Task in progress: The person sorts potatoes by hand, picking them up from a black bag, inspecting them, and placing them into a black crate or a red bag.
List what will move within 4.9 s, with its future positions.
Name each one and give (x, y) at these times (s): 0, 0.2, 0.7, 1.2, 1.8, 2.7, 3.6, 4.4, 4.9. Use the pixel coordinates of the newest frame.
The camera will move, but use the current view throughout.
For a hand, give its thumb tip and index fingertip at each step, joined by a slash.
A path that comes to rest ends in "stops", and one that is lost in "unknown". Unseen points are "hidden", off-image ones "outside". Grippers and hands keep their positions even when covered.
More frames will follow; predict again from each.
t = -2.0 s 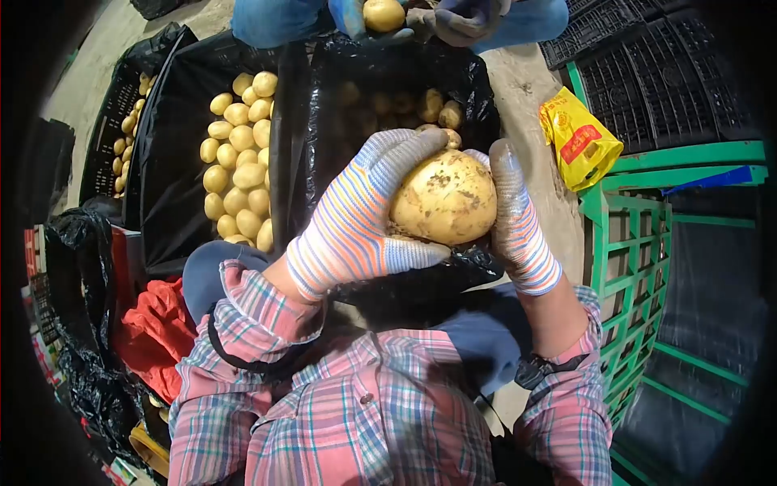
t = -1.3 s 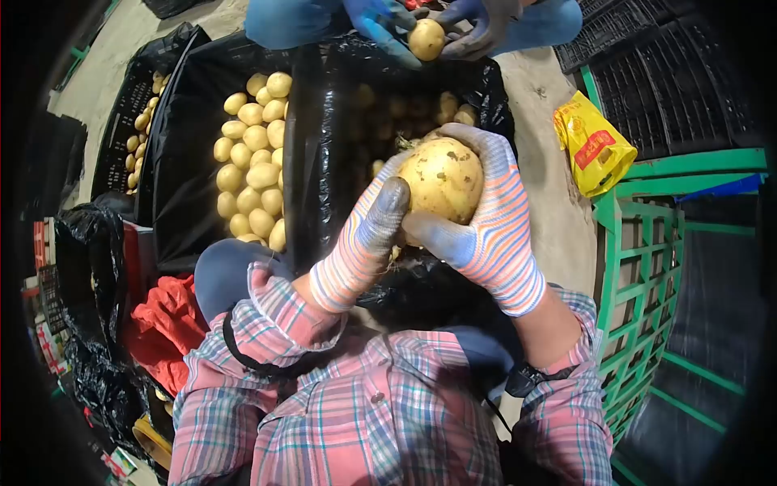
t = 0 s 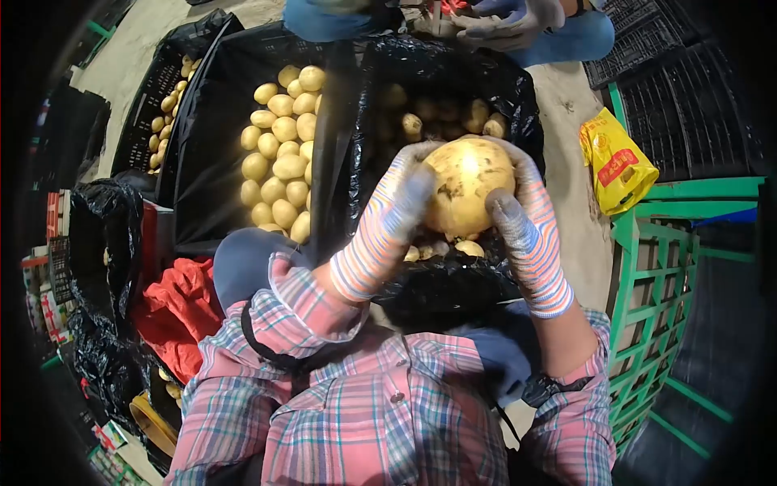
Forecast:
large dirt-speckled yellow potato: (466, 186) (461, 187) (457, 206) (486, 219) (466, 206) (457, 215) (420, 291) hidden hidden
left hand: (428, 166)/(459, 155) (466, 190)/(454, 137) (451, 197)/(459, 149) (492, 269)/(489, 161) (428, 156)/(450, 154) (421, 164)/(462, 170) (383, 235)/(451, 236) (146, 388)/(143, 384) (227, 154)/(268, 99)
right hand: (496, 194)/(477, 148) (493, 213)/(490, 147) (503, 212)/(467, 161) (521, 201)/(442, 217) (507, 204)/(472, 174) (489, 200)/(503, 182) (477, 186)/(459, 181) (475, 195)/(466, 193) (493, 195)/(484, 188)

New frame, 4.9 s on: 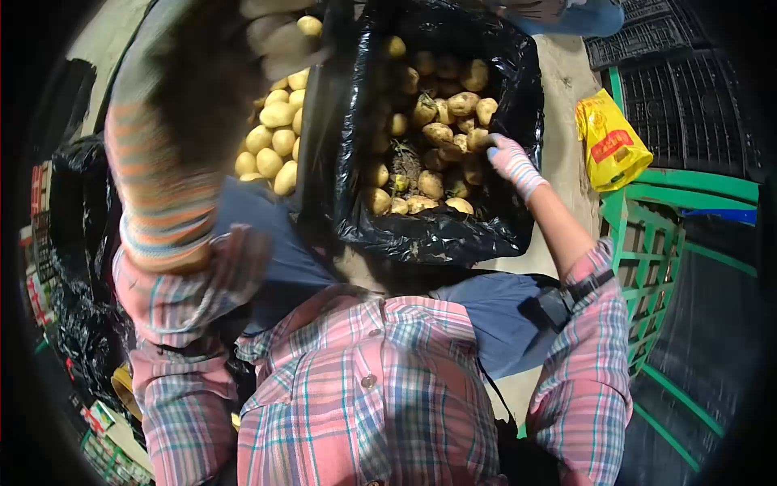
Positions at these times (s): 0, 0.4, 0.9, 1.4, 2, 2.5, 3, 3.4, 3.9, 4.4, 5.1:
round mud-patched yellow potato: hidden hidden (441, 141) (477, 133) (510, 152) (499, 129) (503, 140) (501, 122) (420, 104) (367, 73) (356, 78)
left hand: (231, 32)/outside (366, 7)/(383, 10) (396, 30)/(407, 40) (440, 71)/(487, 109) (525, 165)/(507, 111) (511, 174)/(490, 89) (494, 207)/(496, 90) (484, 160)/(462, 66) (417, 81)/(442, 74) (329, 23)/(382, 35) (314, 38)/(341, 28)
right hand: (489, 151)/(480, 143) (421, 194)/(422, 169) (451, 139)/(449, 128) (518, 123)/(508, 97) (532, 120)/(516, 99) (494, 175)/(518, 87) (524, 147)/(513, 101) (553, 122)/(531, 113) (508, 112)/(500, 106) (428, 147)/(435, 143) (381, 174)/(382, 157)

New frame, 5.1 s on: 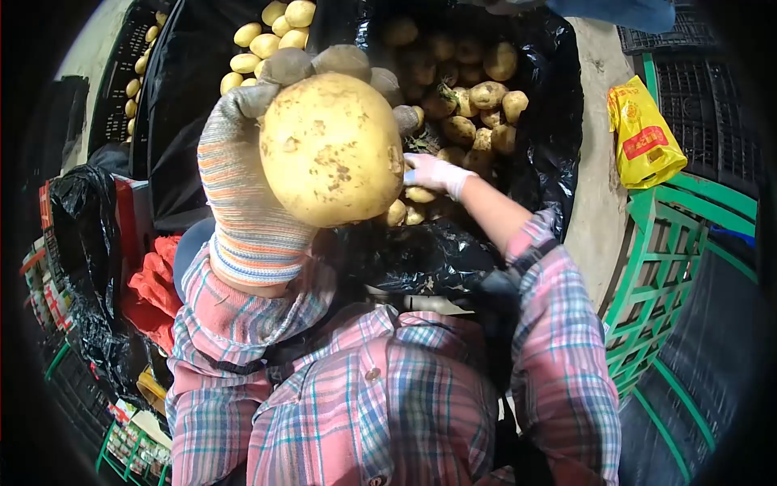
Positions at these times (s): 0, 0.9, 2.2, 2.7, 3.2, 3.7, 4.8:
round mud-patched yellow potato: (330, 149) (536, 266) (154, 330) hidden hidden hidden hidden
medium yellow potato: (420, 192) (445, 301) (81, 269) hidden hidden hidden hidden
smaller yellow potato: hidden (575, 312) (113, 266) hidden hidden hidden hidden
left hand: (253, 92)/(294, 65) (513, 366)/(523, 150) (65, 284)/(91, 228) unknown
right hand: (394, 184)/(395, 160) (506, 342)/(563, 170) (582, 250)/(523, 157) (571, 228)/(535, 175) (485, 161)/(479, 151) (434, 219)/(432, 197) (555, 159)/(529, 151)

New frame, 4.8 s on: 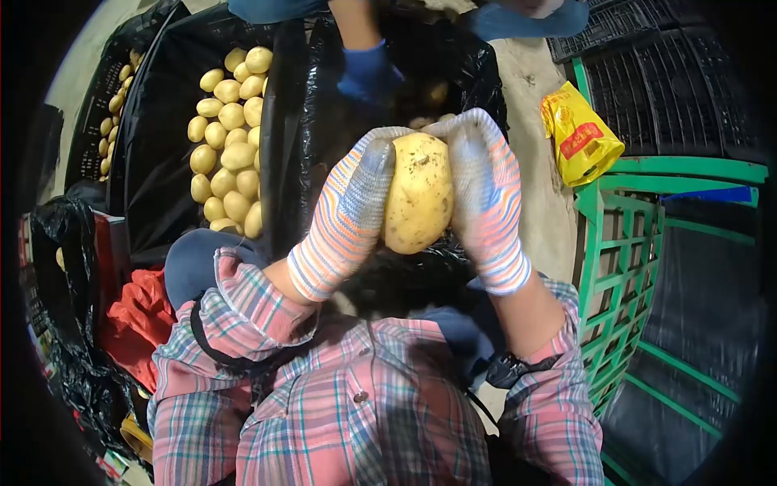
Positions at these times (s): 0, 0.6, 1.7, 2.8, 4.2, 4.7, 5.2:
oval dark-spotted yellow potato: (418, 193) (411, 196) (419, 217) (402, 239) hidden hidden hidden
oval dirt-flecked potato: hidden hidden hidden hidden hidden (401, 181) (377, 155)
left hand: (378, 137)/(414, 137) (373, 124)/(432, 138) (377, 144)/(438, 163) (392, 196)/(439, 187) (41, 291)/(36, 253) (298, 90)/(319, 83) (333, 127)/(372, 120)
right hand: (442, 132)/(432, 138) (453, 148)/(445, 144) (459, 133)/(425, 142) (446, 160)/(420, 155) (418, 178)/(427, 168) (397, 188)/(400, 167) (389, 190)/(391, 110)

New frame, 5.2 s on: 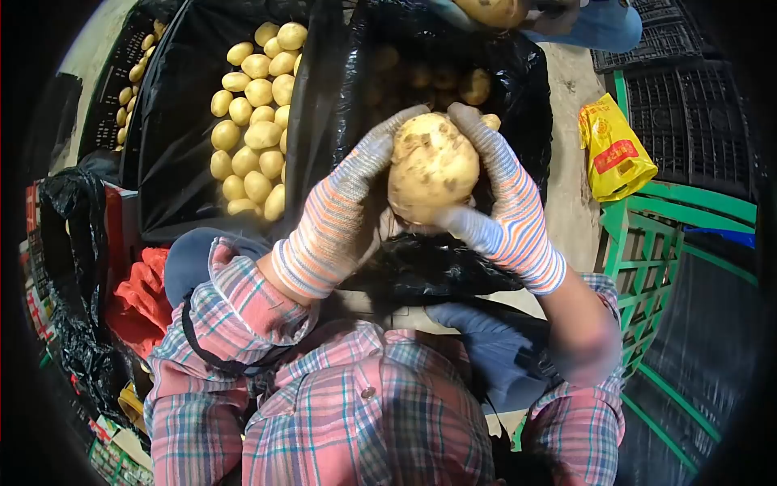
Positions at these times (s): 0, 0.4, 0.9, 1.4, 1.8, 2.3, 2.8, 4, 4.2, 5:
oval dirt-flecked potato: (432, 169) (368, 167) (389, 185) (393, 195) (426, 312) (381, 287) (71, 284) hidden hidden hidden
round dirt-flecked potato: hidden hidden hidden (472, 176) (507, 244) (437, 185) (45, 262) hidden hidden hidden
small oval tan potato: hidden hidden hidden (459, 124) (602, 192) (520, 229) (53, 219) hidden hidden hidden
large smooth yellow potato: hidden hidden hidden hidden hidden hidden hidden hidden (373, 219) (466, 215)
left hand: (386, 131)/(427, 124) (300, 121)/(368, 125) (389, 161)/(402, 142) (379, 125)/(412, 136) (462, 236)/(494, 224) (371, 177)/(469, 178) (70, 223)/(70, 221) (273, 40)/(342, 30) (272, 43)/(344, 29) (379, 190)/(498, 133)
right hand: (443, 212)/(451, 117) (417, 179)/(424, 165) (430, 202)/(441, 190) (481, 117)/(452, 118) (656, 214)/(591, 153) (562, 255)/(563, 172) (564, 251)/(525, 165) (377, 238)/(387, 213) (376, 233)/(379, 217) (562, 284)/(486, 234)

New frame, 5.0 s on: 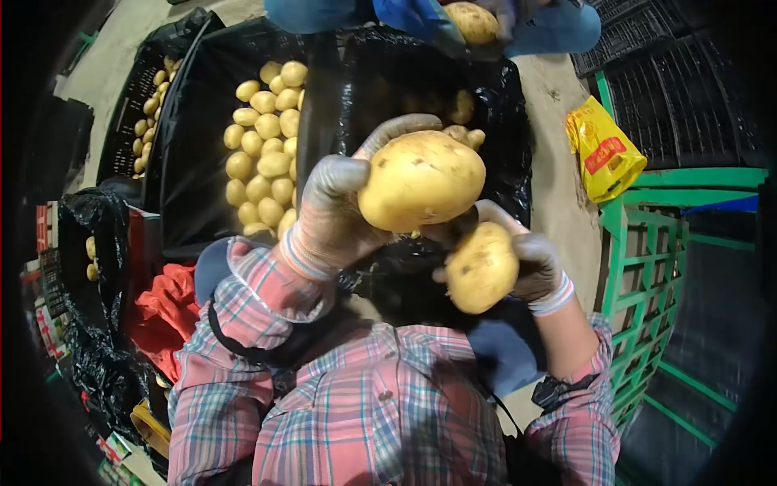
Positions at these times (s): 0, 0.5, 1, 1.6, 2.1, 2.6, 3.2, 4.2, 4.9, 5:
large smooth yellow potato: (421, 181) (438, 178) (458, 225) (480, 228) (463, 249) (466, 252) (381, 221) hidden hidden hidden
small oblong yellow potato: (482, 267) (494, 188) hidden hidden hidden hidden hidden hidden hidden hidden
left hand: (356, 160)/(445, 127) (365, 135)/(448, 154) (389, 179)/(462, 180) (474, 314)/(472, 150) (468, 287)/(477, 184) (455, 297)/(476, 187) (303, 180)/(409, 178) (215, 459)/(222, 457) (156, 418)/(153, 417) (126, 399)/(122, 397)
right hand: (523, 240)/(458, 213) (508, 166)/(492, 155) (441, 165)/(435, 126) (541, 147)/(489, 125) (486, 156)/(481, 123) (499, 142)/(486, 132) (457, 215)/(448, 187) (460, 204)/(448, 203) (493, 157)/(485, 166) (487, 152)/(482, 164)

